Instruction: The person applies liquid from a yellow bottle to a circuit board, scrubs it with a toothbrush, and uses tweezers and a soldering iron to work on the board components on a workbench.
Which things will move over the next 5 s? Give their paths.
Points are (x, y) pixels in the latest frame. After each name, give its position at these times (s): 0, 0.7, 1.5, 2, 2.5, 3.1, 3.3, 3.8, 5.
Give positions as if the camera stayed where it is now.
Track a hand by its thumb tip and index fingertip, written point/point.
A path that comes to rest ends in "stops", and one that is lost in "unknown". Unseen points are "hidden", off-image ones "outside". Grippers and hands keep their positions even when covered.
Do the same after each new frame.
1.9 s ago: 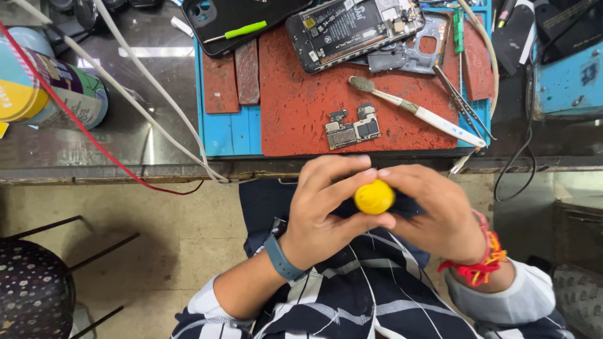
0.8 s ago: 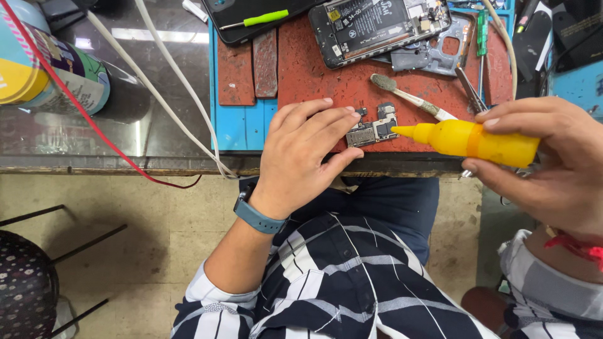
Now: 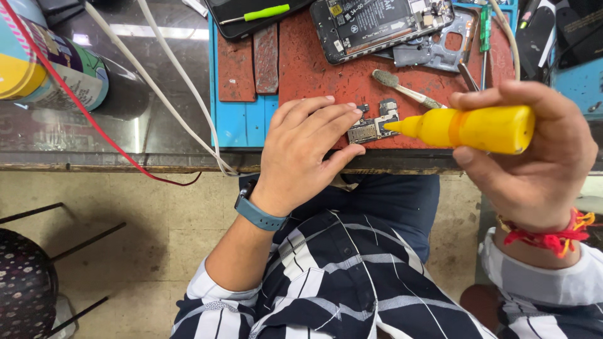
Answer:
yellow squeeze bottle: (464, 128) (424, 122) (475, 112) (466, 126) (476, 114) (468, 115) (477, 110) (467, 101) (430, 102)
left hand: (361, 151)/(356, 112) (362, 152)/(356, 97) (361, 150)/(354, 95) (362, 151)/(355, 97) stops
right hand: (457, 152)/(505, 87) (418, 139)/(461, 77) (463, 130)/(519, 79) (455, 140)/(509, 91) (462, 130)/(520, 85) (457, 131)/(513, 84) (462, 126)/(518, 84) (453, 119)/(510, 71) (419, 118)/(468, 65)

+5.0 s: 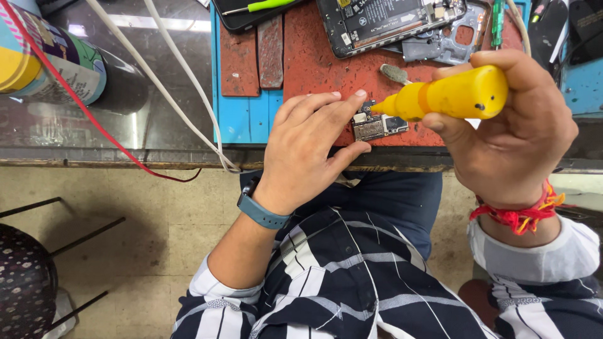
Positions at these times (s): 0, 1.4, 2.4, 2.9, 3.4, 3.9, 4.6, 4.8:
yellow squeeze bottle: (438, 98) (428, 132) (413, 154) (304, 143) (232, 88) (148, 19) (149, 11) (153, 13)
white toothbrush: (400, 78) (400, 78) (400, 78) (400, 78) (400, 78) (400, 78) (459, 99) (472, 98)
left hand: (366, 148)/(364, 91) (367, 150)/(363, 93) (367, 173)/(377, 124) (307, 160)/(285, 121) (237, 106)/(191, 79) (157, 32)/(115, 12) (165, 33)/outside (166, 61)/(84, 28)
right hand: (426, 114)/(479, 60) (421, 145)/(460, 89) (448, 149)/(436, 114) (420, 170)/(419, 140) (450, 162)/(451, 154) (503, 128)/(520, 120) (462, 120)/(471, 107) (475, 119)/(483, 111)

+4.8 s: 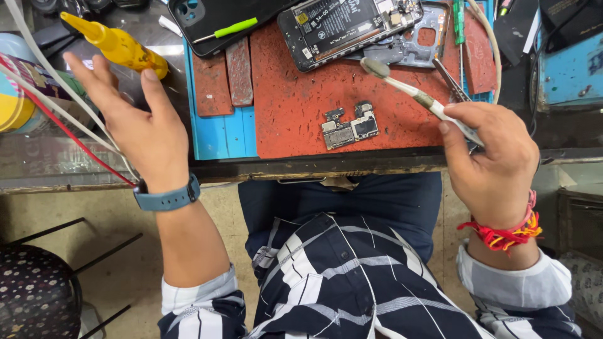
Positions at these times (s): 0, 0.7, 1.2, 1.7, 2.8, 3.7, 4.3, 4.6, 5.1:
white toothbrush: (429, 104) (454, 132) (410, 161) (403, 155) (412, 157) (412, 145) (417, 158) (415, 157) (401, 147)
small phone circuit board: (351, 129) (351, 129) (351, 129) (350, 133) (353, 105) (347, 131) (346, 140) stops
left hand: (149, 89)/(71, 67) (321, 161)/(302, 110) (337, 158)/(321, 103) (337, 156)/(319, 103) (341, 153)/(326, 99) (348, 155)/(346, 106) (346, 149)/(345, 115) (354, 166)/(347, 125) (351, 174)/(342, 149)
right hand: (447, 121)/(452, 113) (455, 159)/(465, 129) (425, 184)/(417, 158) (418, 183)/(404, 156) (424, 177)/(415, 151) (425, 164)/(413, 136) (434, 183)/(419, 154) (432, 181)/(415, 152) (417, 171)/(402, 145)

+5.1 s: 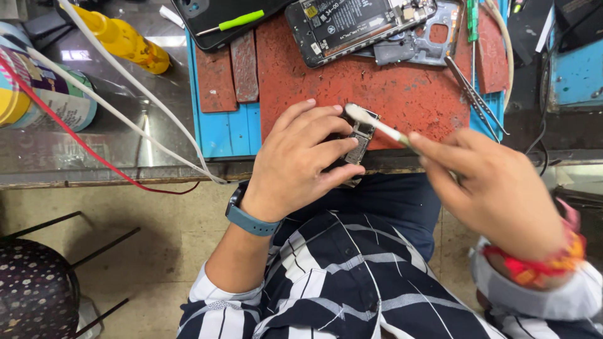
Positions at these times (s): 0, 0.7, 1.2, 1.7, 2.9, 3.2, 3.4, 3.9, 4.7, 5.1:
white toothbrush: (410, 143) (401, 142) (420, 150) (418, 147) (403, 183) (420, 172) (408, 173) (404, 163) (384, 160) (388, 178)
small phone circuit board: (358, 135) (359, 134) (357, 135) (356, 136) (357, 138) (355, 122) stops
left hand: (359, 170)/(351, 145) (360, 172)/(351, 146) (358, 175)/(349, 148) (358, 173)/(347, 146) (366, 168)/(352, 105) (377, 155)/(340, 89) (370, 161)/(347, 86) (367, 155)/(345, 86) (367, 153)/(343, 85) (364, 157)/(344, 85)
right hand: (427, 168)/(412, 141) (423, 170)/(408, 141) (436, 171)/(418, 143) (432, 170)/(419, 143) (422, 199)/(412, 170) (429, 198)/(426, 165) (420, 200)/(410, 167) (412, 194)/(402, 163) (394, 206)/(387, 169) (398, 218)/(386, 179)

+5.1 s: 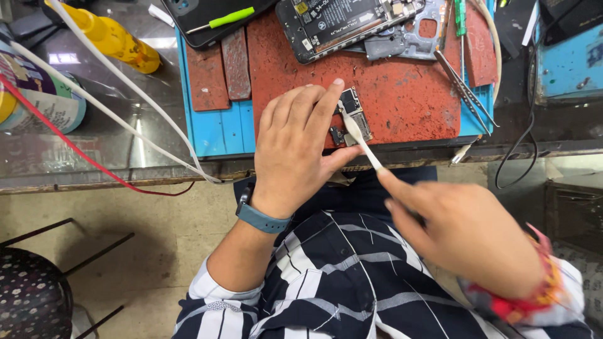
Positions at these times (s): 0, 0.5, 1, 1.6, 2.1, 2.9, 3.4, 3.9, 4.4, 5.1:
white toothbrush: (383, 172) (381, 172) (373, 176) (371, 173) (373, 156) (381, 149) (399, 166) (399, 166) (393, 159) (402, 154)
small phone circuit board: (351, 118) (351, 119) (350, 119) (351, 118) (350, 119) (354, 129) (357, 128) (357, 129) (357, 130) (352, 126)
left hand: (358, 152)/(336, 80) (358, 155)/(338, 81) (352, 155)/(339, 79) (354, 155)/(338, 79) (357, 155)/(336, 78) (361, 164)/(342, 84) (360, 160)/(342, 102) (361, 162)/(343, 102) (362, 161)/(342, 102) (357, 159)/(340, 83)
right hand: (394, 211)/(381, 173) (387, 210)/(375, 171) (384, 217)/(371, 179) (377, 208)/(370, 173) (385, 198)/(376, 163) (391, 187)/(384, 151) (403, 199)/(394, 163) (404, 202)/(396, 164) (398, 194)/(391, 159) (413, 188)/(405, 149)

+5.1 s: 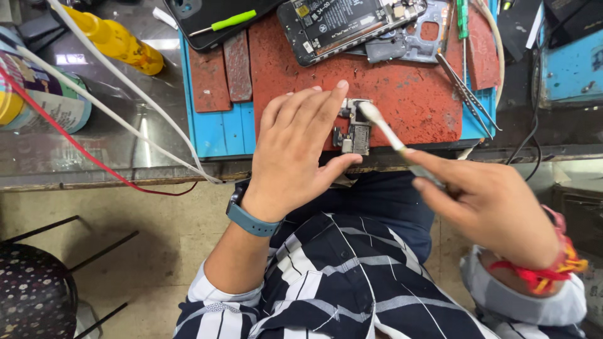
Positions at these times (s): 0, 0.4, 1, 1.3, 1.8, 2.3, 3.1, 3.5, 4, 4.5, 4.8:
white toothbrush: (406, 154) (411, 156) (418, 151) (416, 150) (402, 144) (418, 153) (406, 154) (427, 157) (435, 148) (409, 174) (388, 178)
left hand: (360, 159)/(343, 82) (359, 156)/(346, 81) (359, 153)/(346, 82) (357, 153)/(345, 83) (358, 154)/(345, 83) (358, 153)/(345, 83) (359, 153)/(344, 82) (362, 155)/(347, 102) (352, 157)/(356, 116) (367, 151)/(344, 88) (363, 153)/(341, 86)
right hand: (416, 189)/(409, 150) (429, 186)/(412, 152) (436, 178)/(416, 147) (435, 179)/(416, 148) (430, 174)/(409, 142) (438, 178)/(416, 149) (426, 183)/(407, 154) (446, 188)/(435, 153) (447, 184)/(442, 146) (420, 211)/(411, 175) (398, 216)/(387, 176)

